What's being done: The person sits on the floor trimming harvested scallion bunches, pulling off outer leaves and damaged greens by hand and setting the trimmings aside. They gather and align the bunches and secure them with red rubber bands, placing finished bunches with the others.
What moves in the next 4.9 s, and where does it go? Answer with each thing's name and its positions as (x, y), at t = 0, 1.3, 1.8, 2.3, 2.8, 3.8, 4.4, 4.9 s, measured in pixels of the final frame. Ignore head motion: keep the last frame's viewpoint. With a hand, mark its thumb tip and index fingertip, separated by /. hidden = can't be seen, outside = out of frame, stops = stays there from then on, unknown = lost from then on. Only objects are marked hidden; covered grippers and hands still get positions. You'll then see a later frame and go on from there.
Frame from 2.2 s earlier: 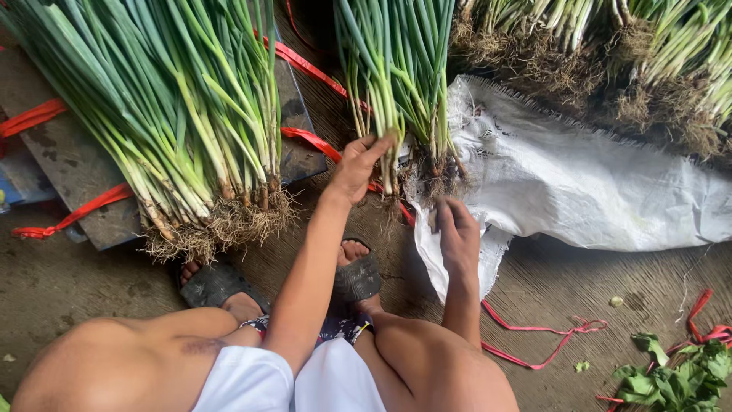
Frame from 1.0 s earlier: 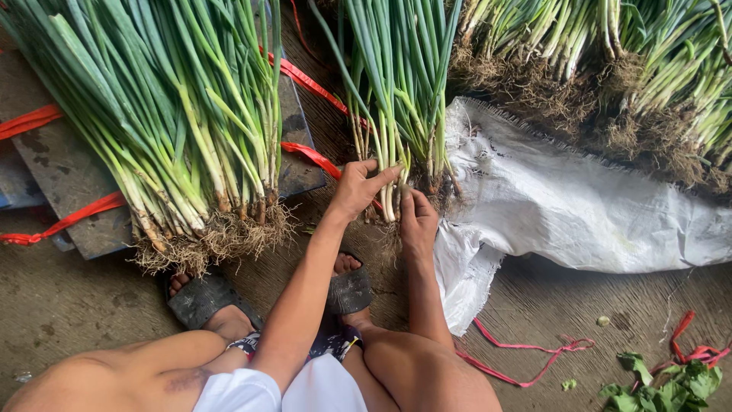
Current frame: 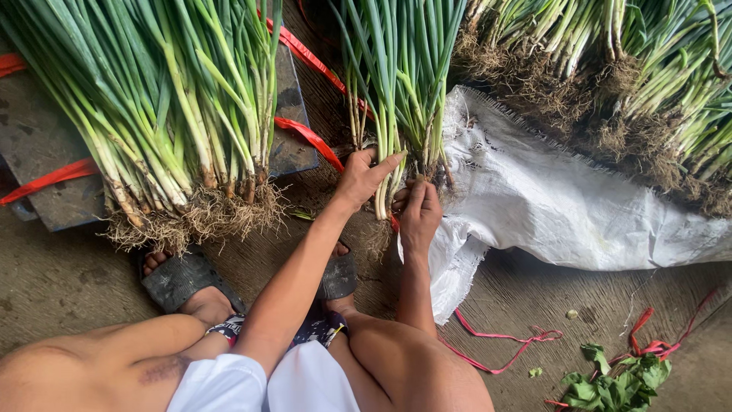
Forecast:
large scallion bunch: (382, 92) (366, 97) (340, 79) (354, 93) (366, 105) (348, 92) (336, 98) (342, 98)
left hand: (403, 156)/(402, 161) (384, 142)/(390, 157) (370, 144)/(368, 145) (386, 157)/(390, 158) (392, 170)/(394, 176) (380, 159)/(386, 155) (373, 150)/(378, 141) (382, 156)/(390, 151)
right hand: (419, 183)/(406, 185) (424, 217)/(416, 231) (430, 176)/(438, 167) (396, 230)/(399, 212) (396, 214)/(395, 215) (378, 204)/(381, 201) (446, 230)/(436, 233) (403, 170)/(416, 161)

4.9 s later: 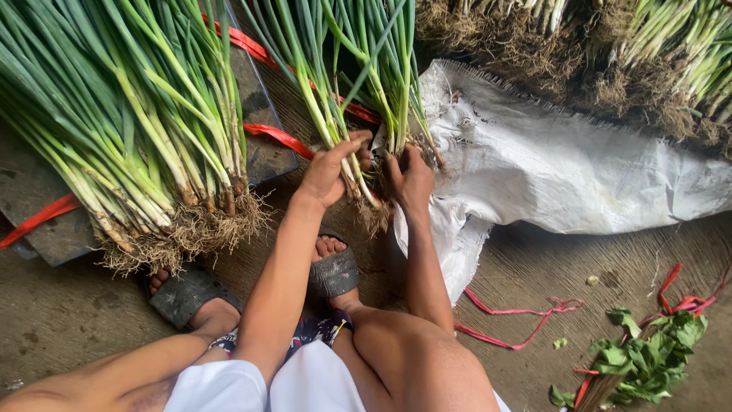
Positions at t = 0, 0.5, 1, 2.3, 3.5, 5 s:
large scallion bunch: (311, 80) (360, 88) (357, 83) (360, 87) (358, 94) (328, 75)
left hand: (362, 136)/(372, 129) (400, 160)/(400, 156) (394, 159)/(391, 155) (387, 154)/(388, 138) (382, 159)/(393, 155) (368, 160)/(373, 145)
right hand: (387, 147)/(401, 135) (403, 179)/(401, 179) (390, 187)/(396, 174) (390, 189)/(391, 183) (407, 240)/(400, 228) (379, 235)/(375, 232)

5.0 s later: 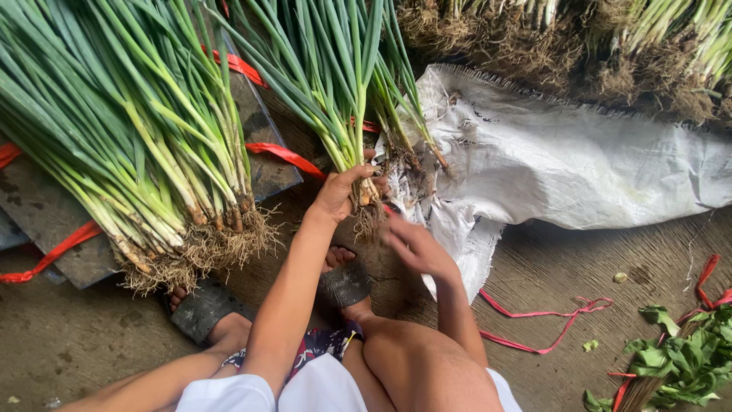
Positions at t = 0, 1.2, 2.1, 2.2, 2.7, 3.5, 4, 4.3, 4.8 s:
large scallion bunch: (326, 86) (320, 96) (317, 105) (323, 107) (321, 108) (344, 107) (338, 101) (348, 78) (346, 83)
left hand: (371, 166)/(376, 151) (359, 174)/(369, 150) (356, 173)/(361, 159) (359, 177)/(366, 163) (350, 176)/(358, 162) (369, 180)/(401, 167) (382, 165)/(384, 165) (401, 168)/(403, 170) (397, 162)/(411, 163)
right hand: (388, 239)/(384, 237) (404, 155)/(408, 152) (431, 248)/(433, 253) (435, 233)/(437, 227) (384, 215)/(381, 219) (386, 185)/(383, 183) (430, 236)/(430, 240) (394, 213)/(403, 192) (411, 199)/(418, 178)

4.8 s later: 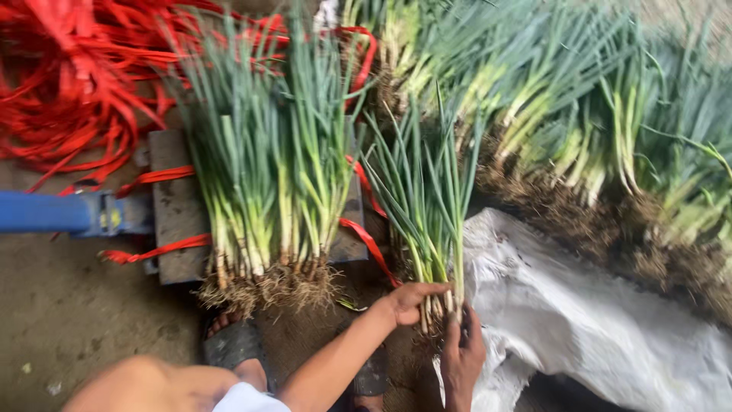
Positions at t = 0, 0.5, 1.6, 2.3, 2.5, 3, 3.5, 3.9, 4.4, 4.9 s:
large scallion bunch: (426, 212) (518, 242) (429, 143) (192, 161) (203, 171) (195, 186) (189, 183) stops
small scallion bunch: hidden (402, 166) (402, 166) (402, 166) (402, 166) (402, 166) (422, 181) (450, 212) (372, 199) (317, 167)
left hand: (451, 284)/(462, 289) (461, 329)/(465, 306) (413, 255)/(424, 170) (197, 146)/(169, 128) (196, 154)/(154, 138) (193, 210)/(162, 189) (196, 207)/(160, 182) (268, 237)/(252, 208) (381, 256)/(399, 248) (343, 226)/(353, 218)
right hand: (454, 322)/(463, 305) (443, 312)/(464, 284) (364, 275)/(395, 243) (192, 225)/(224, 196) (211, 243)/(233, 200) (384, 264)/(387, 253) (416, 254)/(427, 248) (421, 289)/(436, 284) (360, 294)/(361, 273) (352, 287)/(363, 257)

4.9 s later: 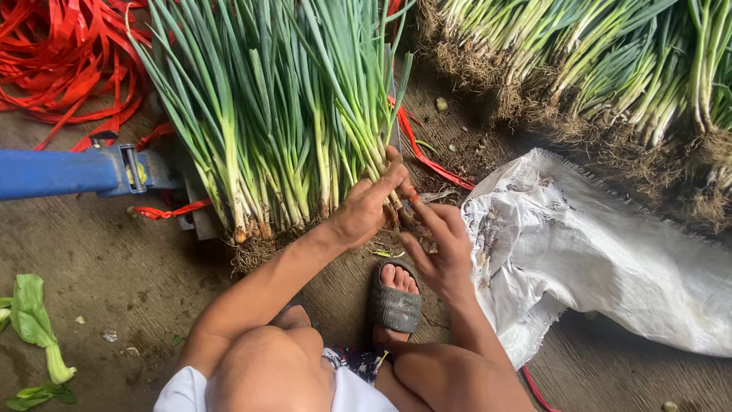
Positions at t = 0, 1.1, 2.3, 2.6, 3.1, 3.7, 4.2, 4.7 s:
small scallion bunch: (360, 103) (330, 96) (341, 108) (291, 84) (225, 124) (237, 114) (237, 114) hidden
long leafy scallion bunch: hidden hidden hidden hidden hidden (538, 12) outside (545, 168)
left hand: (393, 171)/(401, 161) (365, 154)/(366, 166) (383, 181)/(382, 183) (316, 149)/(326, 169) (275, 185)/(244, 158) (278, 197)/(255, 168) (277, 199)/(256, 174) (298, 216)/(269, 176)
right hand: (403, 235)/(416, 204) (428, 240)/(433, 233) (377, 219)/(380, 213) (380, 255)/(379, 249) (447, 228)/(456, 217) (486, 36)/(527, 66) (491, 28)/(504, 45) (498, 236)/(483, 232)

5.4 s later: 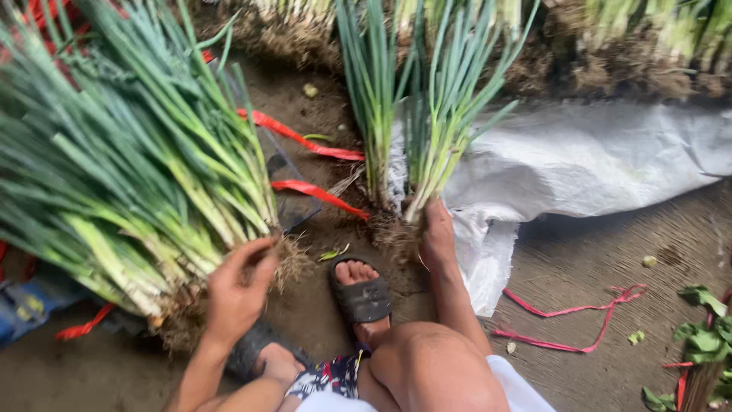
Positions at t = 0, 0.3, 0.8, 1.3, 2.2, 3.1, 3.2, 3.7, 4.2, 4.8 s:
long leafy scallion bunch: (448, 120) (384, 126) (386, 145) (378, 146) (336, 145) (356, 152) (355, 154) (353, 151) stops
left hand: (272, 259)/(271, 240) (354, 243)/(359, 223) (349, 252)/(350, 231) (337, 239)/(345, 226) (345, 242)/(349, 226) (349, 250)/(351, 234) (346, 248)/(349, 234) (335, 236)/(345, 229) (341, 237)/(347, 230) (350, 242)/(349, 231)
right hand: (433, 198)/(413, 195) (363, 222)/(353, 211) (379, 200)/(385, 185) (345, 310)/(346, 310) (389, 221)/(379, 207) (369, 212)/(370, 207) (365, 221)/(366, 219) (368, 254)/(368, 237) (341, 286)/(333, 282) (359, 204)/(362, 191)

